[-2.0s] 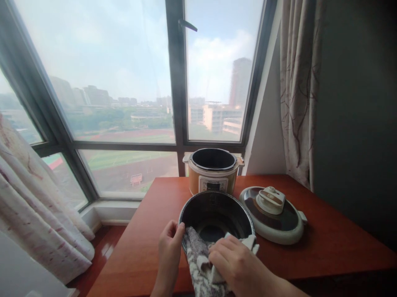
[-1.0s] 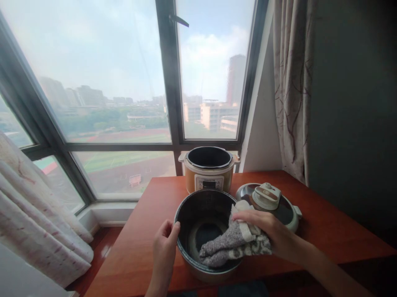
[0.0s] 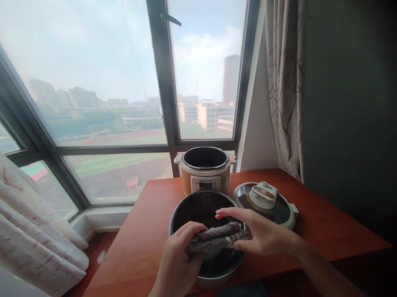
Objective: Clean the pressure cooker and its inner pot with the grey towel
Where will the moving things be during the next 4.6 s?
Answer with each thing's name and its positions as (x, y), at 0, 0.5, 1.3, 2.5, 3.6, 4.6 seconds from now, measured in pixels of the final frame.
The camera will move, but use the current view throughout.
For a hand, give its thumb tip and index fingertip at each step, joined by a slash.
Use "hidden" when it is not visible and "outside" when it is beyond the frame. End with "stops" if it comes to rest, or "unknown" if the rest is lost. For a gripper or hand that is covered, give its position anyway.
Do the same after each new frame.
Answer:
grey patterned towel: (217, 239) (222, 245) (230, 252) (222, 260) (231, 248) (227, 234)
dark inner pot: (208, 237) (207, 236) (207, 236) (205, 236) (206, 235) (207, 221)
left hand: (193, 254)/(207, 234) (200, 277)/(211, 252) (191, 285)/(205, 254) (195, 287)/(199, 283) (208, 272)/(213, 278) (199, 247)/(197, 251)

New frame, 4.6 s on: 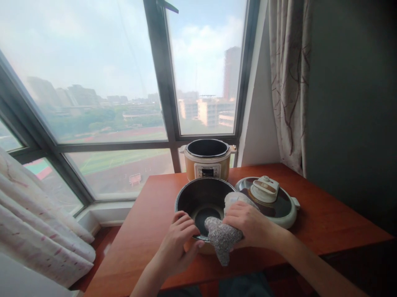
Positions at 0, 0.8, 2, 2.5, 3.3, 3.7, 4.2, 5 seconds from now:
grey patterned towel: (228, 227) (219, 234) (215, 242) (223, 234) (230, 227) (228, 236) (226, 239) (221, 240)
dark inner pot: (208, 214) (207, 218) (205, 221) (206, 218) (206, 218) (208, 222) stops
left hand: (200, 240)/(199, 244) (196, 240)/(197, 249) (182, 232)/(191, 236) (189, 230)/(198, 223) (183, 220)/(189, 225) (202, 256)/(213, 233) (182, 223)/(187, 228) (194, 250)/(201, 253)
right hand: (229, 253)/(226, 230) (216, 268)/(220, 240) (211, 276)/(214, 245) (223, 266)/(221, 238) (234, 254)/(227, 233) (218, 267)/(216, 248) (229, 265)/(221, 245) (212, 280)/(206, 243)

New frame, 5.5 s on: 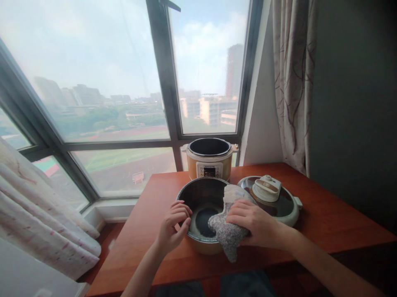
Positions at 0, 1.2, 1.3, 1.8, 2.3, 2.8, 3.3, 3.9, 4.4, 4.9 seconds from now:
grey patterned towel: (231, 221) (225, 235) (222, 236) (231, 229) (233, 215) (225, 238) (237, 219) (231, 220) (224, 234) (232, 215)
dark inner pot: (208, 214) (206, 218) (206, 220) (206, 219) (207, 220) (219, 218) (208, 222) (204, 217) (211, 214) (208, 212)
left hand: (189, 219)/(188, 230) (208, 259)/(206, 254) (210, 264)/(209, 257) (196, 236)/(193, 248) (189, 229)/(192, 235) (199, 238)/(208, 235) (178, 209)/(181, 215) (199, 236)/(205, 228) (207, 249)/(208, 228) (185, 200)/(184, 213)
right hand: (236, 247)/(227, 226) (228, 267)/(217, 239) (223, 273)/(213, 245) (239, 245)/(226, 234) (250, 229)/(233, 222) (221, 264)/(219, 243) (255, 225)/(238, 223) (247, 235)/(231, 224) (226, 257)/(222, 238) (248, 225)/(232, 216)

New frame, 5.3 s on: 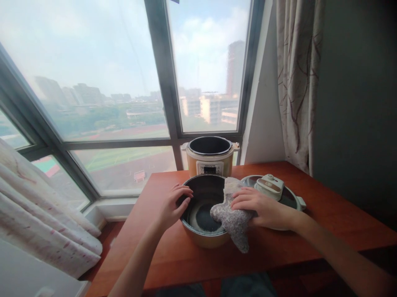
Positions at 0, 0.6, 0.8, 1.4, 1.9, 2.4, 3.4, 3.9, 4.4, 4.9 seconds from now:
grey patterned towel: (233, 214) (236, 214) (227, 199) (225, 205) (227, 208) (227, 226) (226, 230) (231, 220) (236, 215) (233, 217)
dark inner pot: (208, 210) (208, 210) (208, 210) (210, 210) (209, 208) (212, 215) (215, 215) (216, 217) (217, 212) (215, 216)
left hand: (191, 199)/(194, 199) (230, 231)/(240, 206) (217, 198)/(220, 195) (229, 193)/(229, 198) (222, 217)/(234, 214) (221, 231)/(225, 232) (215, 241)/(218, 241) (240, 216)/(243, 215) (228, 226)/(240, 227) (226, 230)/(235, 227)
right hand: (246, 223)/(232, 214) (247, 219)/(235, 198) (252, 198)/(246, 185) (238, 198)/(233, 194) (237, 203)/(234, 196) (240, 192)/(237, 188) (235, 184)/(234, 186) (249, 221)/(250, 210) (246, 212)/(248, 198) (244, 190)/(241, 187)

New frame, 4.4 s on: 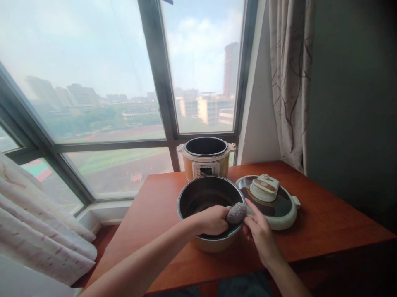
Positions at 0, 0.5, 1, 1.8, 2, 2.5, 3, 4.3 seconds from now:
grey patterned towel: (232, 217) (229, 219) (226, 210) (224, 224) (226, 222) (224, 213) (231, 214) (230, 206)
dark inner pot: (212, 214) (210, 218) (210, 219) (212, 215) (209, 218) (207, 222) (211, 218) (208, 215)
left hand: (224, 228)/(236, 229) (222, 232)/(231, 229) (230, 201)/(234, 199) (206, 231)/(222, 228) (216, 236)/(231, 228) (227, 206)/(231, 198) (223, 231)/(238, 220) (231, 221)/(237, 207)
right hand: (241, 213)/(243, 199) (240, 192)/(236, 188) (240, 223)/(246, 209) (244, 200)/(244, 189) (239, 194)/(238, 186) (243, 209)/(242, 201) (241, 208)/(241, 199) (237, 209)/(239, 198)

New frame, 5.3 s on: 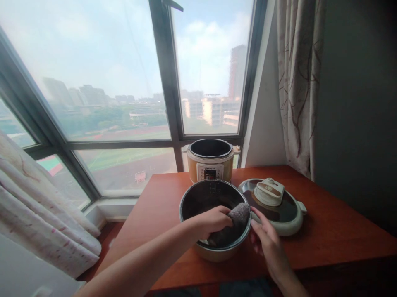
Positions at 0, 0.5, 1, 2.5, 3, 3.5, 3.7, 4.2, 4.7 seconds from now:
grey patterned towel: (233, 223) (239, 211) (219, 229) (234, 225) (231, 235) (231, 231) (231, 224) (236, 215) hidden
left hand: (233, 229)/(241, 224) (237, 226)/(246, 218) (202, 228)/(216, 231) (208, 232)/(232, 234) (218, 248)/(236, 242) (240, 228)/(244, 219) (237, 218)/(238, 205) (225, 233)/(242, 222) unknown
right hand: (251, 217)/(250, 207) (246, 219)/(248, 204) (244, 198)/(243, 190) (252, 204)/(252, 195) (248, 199)/(246, 195) (251, 218)/(251, 204) (248, 221)/(249, 206) (248, 202)/(250, 190) (247, 193)/(248, 184)

